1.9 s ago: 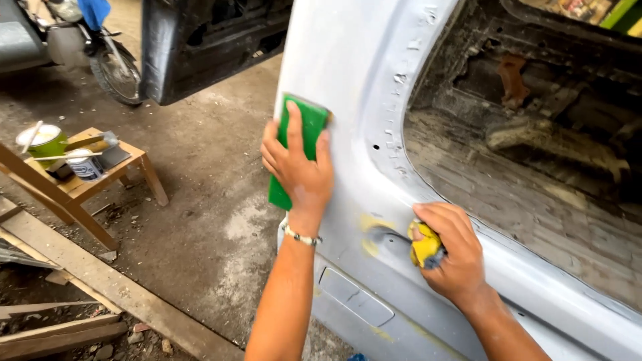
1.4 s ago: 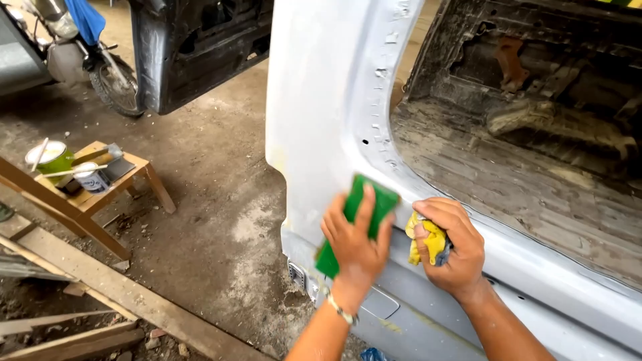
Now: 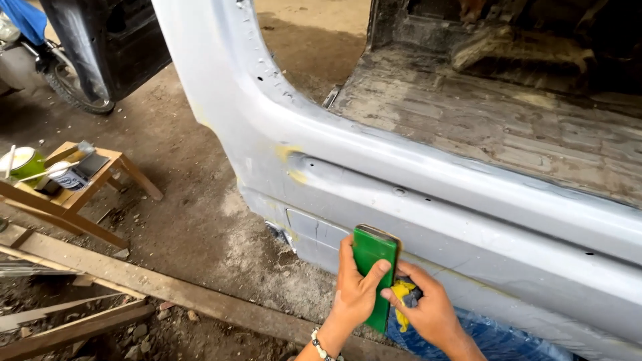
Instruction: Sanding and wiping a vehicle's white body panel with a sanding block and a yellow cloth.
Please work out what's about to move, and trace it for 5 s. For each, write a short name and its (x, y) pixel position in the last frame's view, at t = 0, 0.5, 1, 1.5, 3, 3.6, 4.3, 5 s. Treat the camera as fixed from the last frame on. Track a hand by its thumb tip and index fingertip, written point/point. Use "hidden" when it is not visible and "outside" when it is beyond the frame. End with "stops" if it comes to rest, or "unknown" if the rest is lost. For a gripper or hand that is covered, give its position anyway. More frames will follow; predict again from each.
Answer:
green sanding block: (374, 276) (301, 293) (274, 265) (308, 269) (223, 240) (207, 185) (169, 154) (159, 168)
yellow cloth: (403, 299) (329, 251) (260, 233) (271, 234) (208, 141) (182, 135) (167, 120) (130, 131)
left hand: (389, 266)/(364, 238) (302, 282)/(306, 268) (279, 253)/(269, 245) (281, 255)/(283, 237) (195, 146)/(204, 146) (174, 128)/(178, 130) (164, 124)/(163, 127) (134, 127)/(138, 122)
right hand: (385, 294)/(394, 262) (363, 254)/(343, 237) (277, 276)/(307, 255) (303, 268)/(333, 249) (235, 228)/(267, 231) (224, 178)/(236, 190) (181, 153)/(184, 156) (174, 161)/(187, 166)

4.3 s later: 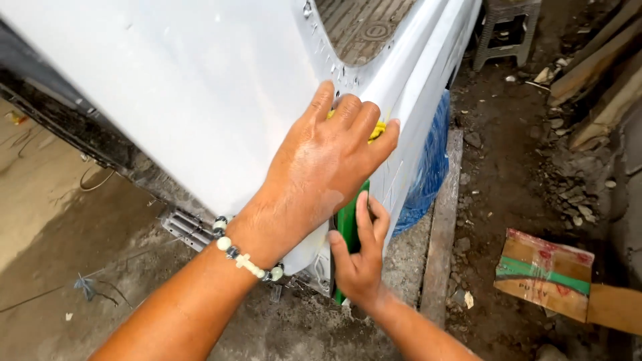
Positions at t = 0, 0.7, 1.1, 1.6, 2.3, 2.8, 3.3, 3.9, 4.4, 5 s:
green sanding block: (348, 236) (343, 291) (341, 292) (338, 289) (367, 317) (387, 294) (384, 267) (248, 255) (269, 281) (258, 276)
yellow cloth: (369, 129) (330, 267) (314, 273) (258, 247) (213, 243) (260, 207) (313, 155) (201, 291) (213, 303) (208, 302)
left hand: (361, 154)/(390, 120) (315, 271)/(331, 229) (301, 272)/(287, 246) (261, 233)/(250, 207) (246, 258)/(266, 236) (324, 225)/(323, 218) (358, 194)/(352, 188) (219, 290)/(186, 265) (221, 292)/(195, 259) (220, 301)/(194, 266)
right hand: (345, 220)/(371, 185) (345, 250)/(363, 214) (337, 259)/(359, 220) (334, 260)/(359, 223) (366, 285)/(387, 247) (382, 271)/(401, 226) (386, 231)/(403, 198) (232, 257)/(228, 243) (248, 268)/(233, 262) (240, 286)/(230, 282)

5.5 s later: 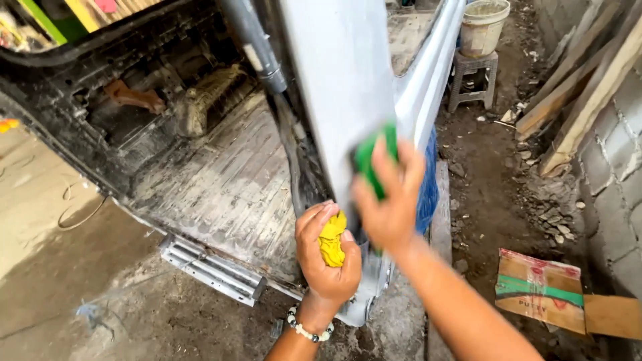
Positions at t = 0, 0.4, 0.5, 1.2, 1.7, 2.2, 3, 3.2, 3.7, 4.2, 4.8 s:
green sanding block: (377, 175) (399, 138) (389, 168) (391, 245) (411, 204) (387, 249) (380, 270) (405, 218) (396, 237) (381, 267) (384, 267)
yellow cloth: (332, 239) (353, 227) (358, 226) (407, 184) (404, 186) (402, 178) (403, 184) (407, 182) (407, 177) (418, 187) (415, 181)
left hand: (340, 230)/(323, 205) (364, 220)/(353, 203) (369, 217)/(361, 201) (426, 179)/(432, 155) (421, 185)/(432, 162) (415, 177)/(425, 156) (420, 178)/(429, 154) (419, 180)/(431, 156) (421, 172)/(436, 148) (432, 179)/(446, 157) (434, 175)/(440, 150)
right hand: (357, 169)/(376, 134) (386, 131)/(406, 94) (381, 154)/(401, 118) (411, 154)/(433, 128) (406, 174)/(437, 148) (392, 198)/(414, 173) (387, 210)/(412, 179) (403, 178)/(430, 153) (392, 186)/(427, 158) (394, 199)/(419, 175) (386, 225)/(401, 197)

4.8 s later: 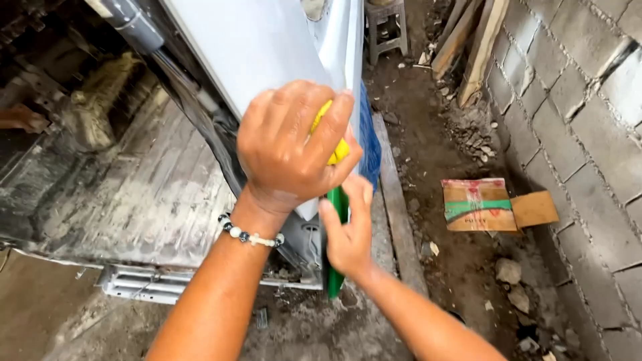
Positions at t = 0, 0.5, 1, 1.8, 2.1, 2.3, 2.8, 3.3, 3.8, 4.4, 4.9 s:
green sanding block: (336, 236) (343, 213) (346, 141) (345, 189) (344, 162) (341, 194) (360, 162) (362, 153) (350, 203) (354, 181) (363, 155)
yellow cloth: (330, 132) (333, 138) (331, 134) (335, 140) (338, 132) (339, 135) (344, 131) (348, 129) (334, 125) (344, 139) (332, 145)
left hand: (349, 120)/(344, 88) (349, 133)/(352, 103) (348, 129)/(352, 101) (351, 125)/(356, 93) (347, 120)/(357, 84) (348, 119)/(361, 82) (354, 128)/(365, 92) (359, 128)/(368, 96) (359, 127)/(354, 107) (366, 136)/(363, 113) (364, 158)/(366, 136)
right hand: (326, 191)/(333, 157) (343, 128)/(360, 100) (335, 116)/(351, 88) (338, 150)/(351, 115) (348, 123)/(353, 102) (342, 130)/(349, 102) (357, 128)/(371, 106) (355, 130)/(368, 107) (344, 175)/(358, 147) (338, 156)/(349, 127) (364, 128)/(376, 108)

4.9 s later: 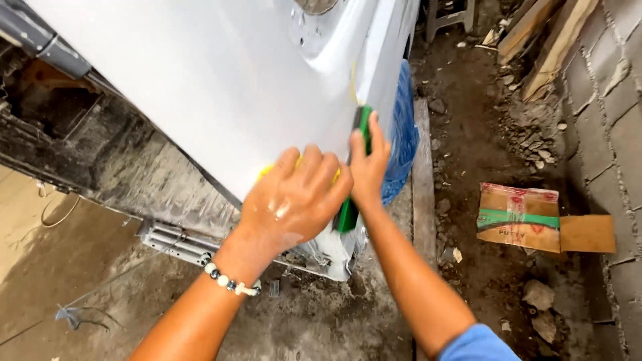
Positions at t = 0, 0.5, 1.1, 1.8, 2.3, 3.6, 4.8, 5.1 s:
green sanding block: (354, 168) (337, 205) (336, 232) (344, 225) (344, 217) (343, 221) (334, 215) (338, 217)
yellow cloth: (299, 168) (315, 165) (318, 184) (309, 179) (304, 183) (298, 185) stops
left hand: (332, 184)/(335, 161) (324, 182)/(336, 146) (328, 183)/(341, 153) (325, 187)/(328, 160) (319, 190)/(320, 165) (312, 187)/(312, 162) (322, 200)/(323, 180) (318, 195)/(322, 172)
right hand: (356, 140)/(372, 120) (336, 174)/(353, 148) (326, 211)/(340, 188) (320, 236)/(326, 227) (320, 232)/(325, 223) (317, 224)/(326, 213) (339, 187)/(351, 164) (335, 185)/(354, 165)

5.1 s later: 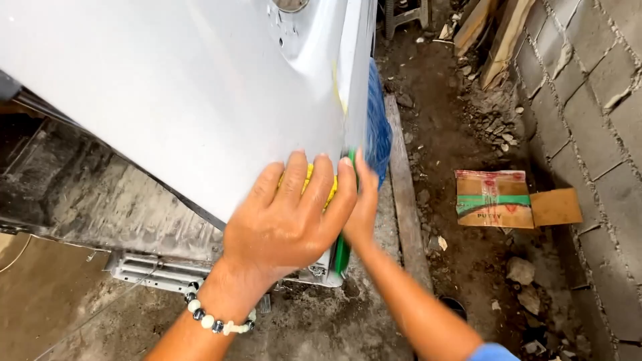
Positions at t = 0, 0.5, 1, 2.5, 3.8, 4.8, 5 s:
green sanding block: (346, 214) (353, 201) (344, 261) (355, 173) (386, 140) (380, 115) (383, 127)
yellow cloth: (313, 183) (326, 182) (324, 179) (326, 139) (367, 93) (339, 73) (338, 85)
left hand: (338, 187)/(342, 158) (343, 190)/(347, 163) (348, 181)/(346, 154) (340, 152)/(337, 126) (361, 95)/(358, 86) (356, 90)/(356, 68) (355, 99)/(354, 73)
right hand: (339, 178)/(358, 153) (354, 162)/(362, 149) (345, 216)/(358, 194) (357, 132)/(367, 113) (364, 125)/(366, 98) (360, 103)/(364, 75) (363, 117)/(367, 89)

